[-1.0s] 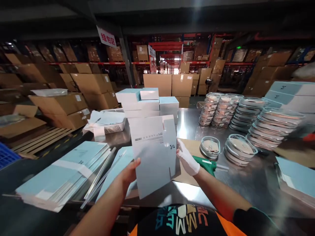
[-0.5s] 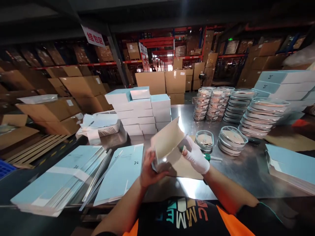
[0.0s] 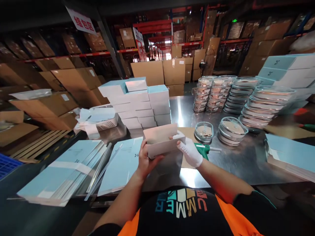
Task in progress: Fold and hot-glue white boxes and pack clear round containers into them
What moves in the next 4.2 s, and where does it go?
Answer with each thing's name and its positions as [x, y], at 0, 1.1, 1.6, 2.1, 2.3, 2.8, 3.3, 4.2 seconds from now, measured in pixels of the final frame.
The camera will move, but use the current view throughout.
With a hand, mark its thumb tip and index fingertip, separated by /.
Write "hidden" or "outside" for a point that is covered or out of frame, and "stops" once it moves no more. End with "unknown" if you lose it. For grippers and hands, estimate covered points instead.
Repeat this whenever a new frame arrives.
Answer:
white and light-blue box: [162, 144] [166, 151] [169, 151] [171, 157] [177, 156] [173, 155] [163, 145] [181, 150]
green hot glue gun: [203, 149] hidden [186, 143] [195, 150] [199, 153] stops
left hand: [163, 155]/[153, 145] [157, 144]/[153, 137] [169, 150]/[163, 141] [161, 144]/[159, 138] [168, 149]/[166, 141] [165, 153]/[166, 148] [156, 146]/[152, 129] [171, 168]/[162, 156]

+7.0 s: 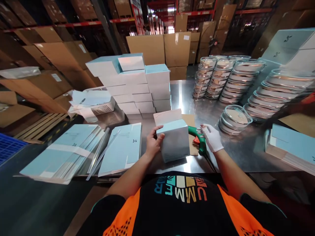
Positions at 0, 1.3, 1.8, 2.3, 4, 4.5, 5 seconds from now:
white and light-blue box: [174, 139] [177, 130] [166, 92] [156, 62] [154, 62] stops
white and light-blue box: [122, 148] [122, 148] [122, 148] [122, 148] hidden [153, 134] [168, 132]
white and light-blue box: [131, 62] [131, 62] [138, 60] [136, 61] [129, 64] stops
left hand: [164, 133]/[162, 128] [145, 101]/[140, 89] [142, 63]/[139, 59] [137, 63]/[137, 57] unknown

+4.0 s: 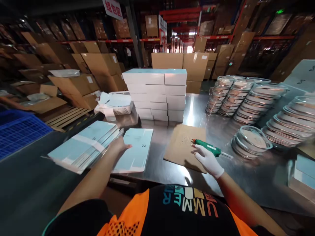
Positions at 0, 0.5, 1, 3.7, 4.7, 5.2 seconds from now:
white and light-blue box: hidden [163, 142] [179, 143] [186, 154] [175, 132] [186, 128]
clear round containers: [246, 151] [246, 151] [246, 151] [246, 151] [246, 151] [241, 144]

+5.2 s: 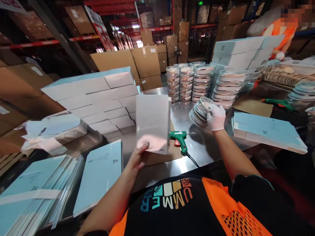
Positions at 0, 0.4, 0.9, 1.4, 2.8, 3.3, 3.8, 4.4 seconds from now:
white and light-blue box: [153, 123] [190, 115] [156, 141] [154, 147] [151, 148] [150, 146] [153, 147] [144, 149]
green hot glue gun: [179, 138] [179, 138] [179, 138] [179, 138] [167, 141] [180, 127] [182, 134] [182, 134]
clear round containers: [203, 110] [196, 116] [180, 130] [156, 143] hidden hidden hidden hidden
clear round containers: [198, 119] [195, 117] [192, 116] [190, 115] stops
left hand: [149, 144]/[149, 139] [176, 129]/[181, 127] [154, 155]/[145, 141] [154, 160]/[148, 150] [151, 146]/[145, 141] [144, 146]/[140, 140] [143, 148]/[142, 141] [143, 152]/[146, 148]
right hand: [207, 111]/[205, 110] [199, 114]/[198, 115] [184, 116]/[186, 117] [166, 150]/[165, 136] [168, 147]/[170, 149] [174, 132]/[175, 136] unknown

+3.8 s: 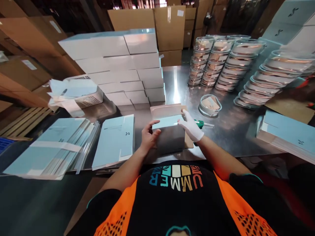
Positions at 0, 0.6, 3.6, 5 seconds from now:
white and light-blue box: [169, 131] [158, 129] [67, 23] [67, 23]
white and light-blue box: [115, 140] [115, 140] [168, 125] [165, 128]
left hand: [159, 129]/[157, 122] [159, 134]/[162, 130] unknown

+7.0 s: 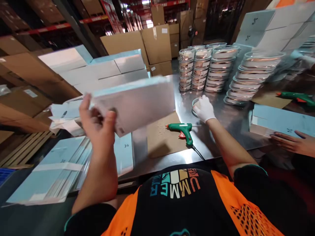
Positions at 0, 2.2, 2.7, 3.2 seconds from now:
white and light-blue box: [134, 105] [157, 137] [160, 138] [161, 137]
green hot glue gun: [183, 130] [199, 113] [177, 124] hidden
left hand: [122, 118]/[97, 98] [149, 135]/[145, 129] [158, 136]/[153, 130] [148, 134]/[148, 129]
right hand: [191, 109]/[194, 103] [191, 127]/[191, 122] [175, 133]/[180, 134] unknown

